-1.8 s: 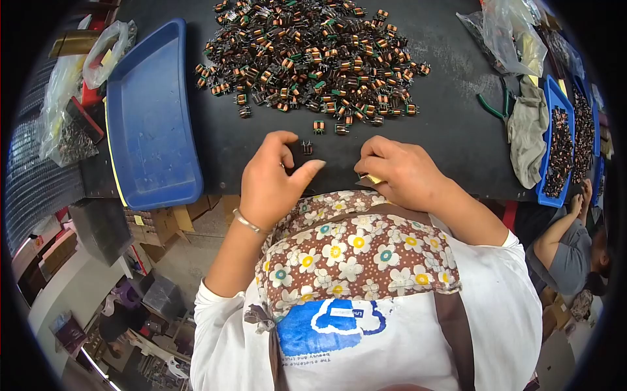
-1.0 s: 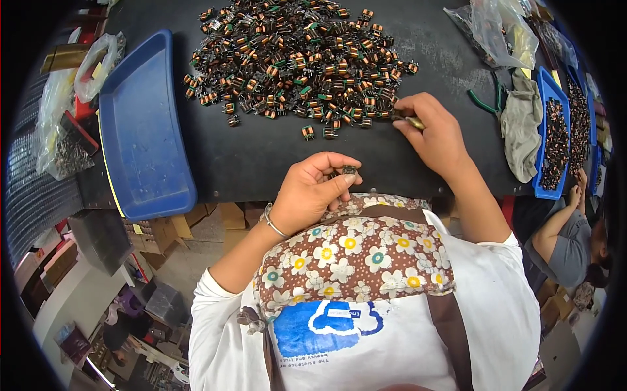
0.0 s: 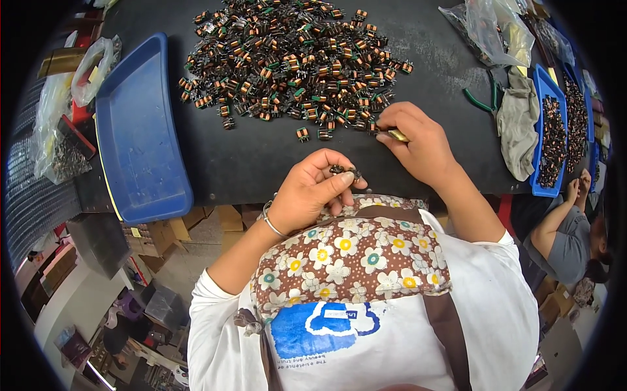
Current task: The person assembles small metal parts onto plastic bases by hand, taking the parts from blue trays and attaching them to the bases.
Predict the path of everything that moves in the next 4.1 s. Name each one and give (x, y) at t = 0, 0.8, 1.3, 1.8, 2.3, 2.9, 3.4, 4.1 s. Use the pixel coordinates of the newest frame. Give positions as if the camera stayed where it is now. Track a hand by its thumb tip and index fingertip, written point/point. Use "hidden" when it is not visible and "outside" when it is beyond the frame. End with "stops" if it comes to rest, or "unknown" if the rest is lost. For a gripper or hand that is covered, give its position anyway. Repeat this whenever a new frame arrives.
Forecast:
small brass-handled blade: (396, 135) (430, 172) (399, 149) (382, 178) (401, 144) (409, 158) (404, 159) (410, 174)
bunch of copper coil components: (343, 172) (391, 182) (352, 174) (355, 181) (333, 189) (344, 180) (352, 173) (370, 185)
copper coil component with green tab: (303, 134) (303, 134) (303, 134) (303, 134) (303, 134) (314, 142) (367, 170) hidden
copper coil component: hidden hidden (385, 151) (386, 149) (386, 149) (386, 163) (380, 168) hidden
left hand: (349, 174)/(351, 167) (401, 186)/(398, 176) (364, 178)/(363, 166) (365, 188)/(367, 175) (335, 169)/(337, 172) (310, 147)/(310, 134) (367, 178)/(366, 165) (376, 186)/(376, 182)
right hand: (386, 135)/(385, 124) (417, 184)/(416, 174) (395, 157)/(394, 145) (387, 181)/(384, 176) (391, 155)/(397, 143) (389, 170)/(389, 157) (383, 176)/(386, 164) (401, 182)/(398, 172)

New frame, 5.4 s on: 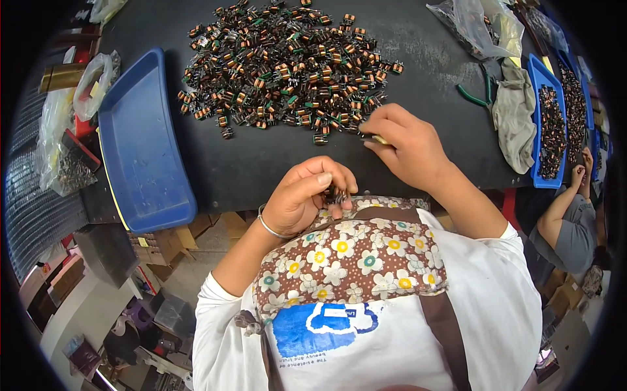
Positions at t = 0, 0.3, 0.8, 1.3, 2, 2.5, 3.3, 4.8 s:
small brass-handled blade: (377, 140) (383, 149) (410, 71) (401, 138) (380, 157) (361, 172) (389, 172) (398, 147)
bunch of copper coil components: (335, 195) (330, 189) (338, 173) (334, 172) (335, 172) (339, 169) (345, 171) (346, 171)
copper coil component: (397, 68) (397, 68) (397, 66) (376, 136) hidden hidden hidden hidden
left hand: (330, 171)/(338, 183) (340, 164)/(350, 165) (341, 167)/(350, 161) (349, 175)/(351, 164) (348, 175)/(345, 165) (342, 172)/(341, 161) (359, 171)/(361, 168) (355, 175)/(356, 165)
right hand: (372, 143)/(366, 133) (369, 153)/(369, 141) (404, 67)/(398, 50) (388, 140)/(384, 130) (370, 168)/(369, 158) (365, 180)/(375, 178) (383, 171)/(374, 155) (399, 147)/(390, 136)

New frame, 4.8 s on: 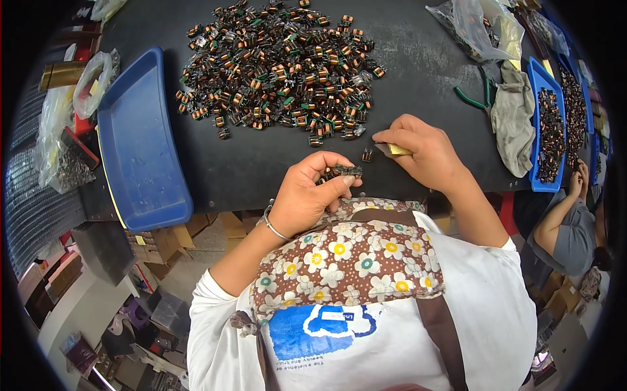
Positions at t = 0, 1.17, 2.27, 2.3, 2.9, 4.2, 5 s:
small brass-handled blade: (394, 150) (380, 153) (377, 179) (377, 179) (384, 145) (344, 170) (346, 162)
bunch of copper coil components: (340, 173) (325, 177) (339, 191) (340, 191) (325, 200) (298, 184) (315, 175)
left hand: (349, 177)/(350, 167) (340, 178)/(341, 172) (347, 189)/(356, 181) (347, 188)/(357, 180) (332, 181)/(349, 176) (312, 185)/(313, 175) (320, 170)/(333, 160)
right hand: (394, 149)/(385, 138) (377, 159)/(372, 144) (378, 186)/(372, 182) (377, 185)/(372, 181) (372, 151)/(375, 139) (344, 175)/(338, 171) (352, 166)/(345, 160)

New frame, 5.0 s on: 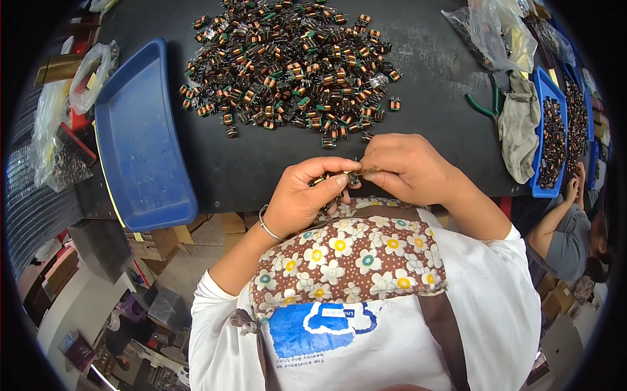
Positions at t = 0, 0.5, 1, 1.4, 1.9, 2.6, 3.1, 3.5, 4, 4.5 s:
small brass-handled blade: (368, 171) (357, 178) (387, 143) (382, 141) (404, 152) (395, 155) (393, 184) (376, 166) (379, 170) (375, 171)
bunch of copper coil components: (335, 183) (331, 194) (314, 199) (319, 180) (324, 158) (336, 168) (342, 188) (343, 184) stops
left hand: (342, 179)/(354, 167) (339, 179)/(352, 172) (315, 170)/(332, 172) (327, 156)/(328, 140) (342, 161)/(339, 143) (354, 169)/(355, 158) (350, 162)/(363, 158) (354, 169)/(362, 163) (358, 169)/(368, 163) (358, 170)/(363, 165)
right hand: (373, 176)/(367, 169) (365, 174)/(360, 168) (379, 150)/(379, 140) (378, 144)/(380, 129) (381, 160)/(376, 146) (374, 168)/(371, 154) (374, 191)/(372, 175) (381, 171)/(378, 165) stops

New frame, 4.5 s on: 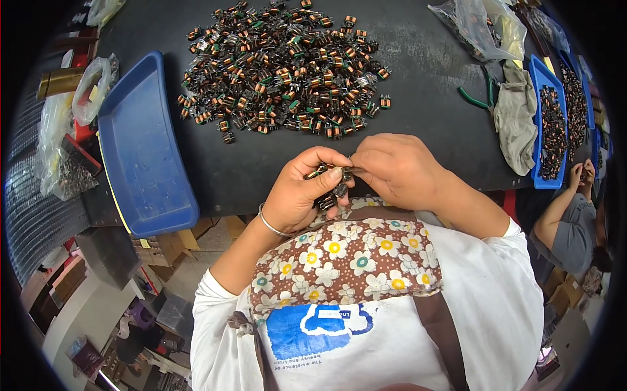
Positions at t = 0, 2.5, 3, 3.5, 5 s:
small brass-handled blade: (357, 170) hidden hidden hidden (371, 161)
bunch of copper coil components: (330, 187) (115, 165) stops

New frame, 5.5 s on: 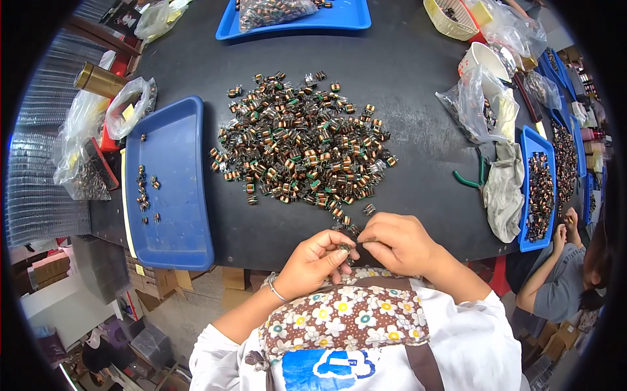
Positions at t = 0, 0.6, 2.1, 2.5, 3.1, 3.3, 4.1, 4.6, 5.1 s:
small brass-handled blade: (361, 242) (381, 220) (354, 239) (374, 235) (371, 242) (361, 248) (364, 252) (353, 253) (352, 226)
left hand: (344, 250)/(351, 245) (342, 248)/(346, 249) (340, 254)/(340, 245) (339, 252)/(338, 242) (341, 256)/(342, 246) (343, 256)/(344, 247) (343, 260)/(350, 254) (341, 261)/(345, 257) (318, 241)/(320, 243)
right hand: (367, 247)/(367, 240) (377, 222)/(375, 211) (353, 239)/(348, 232) (360, 239)/(361, 227) (357, 253)/(356, 243) (364, 253)/(359, 245) (368, 256)/(363, 251) (366, 257)/(357, 250) (358, 225)/(351, 219)

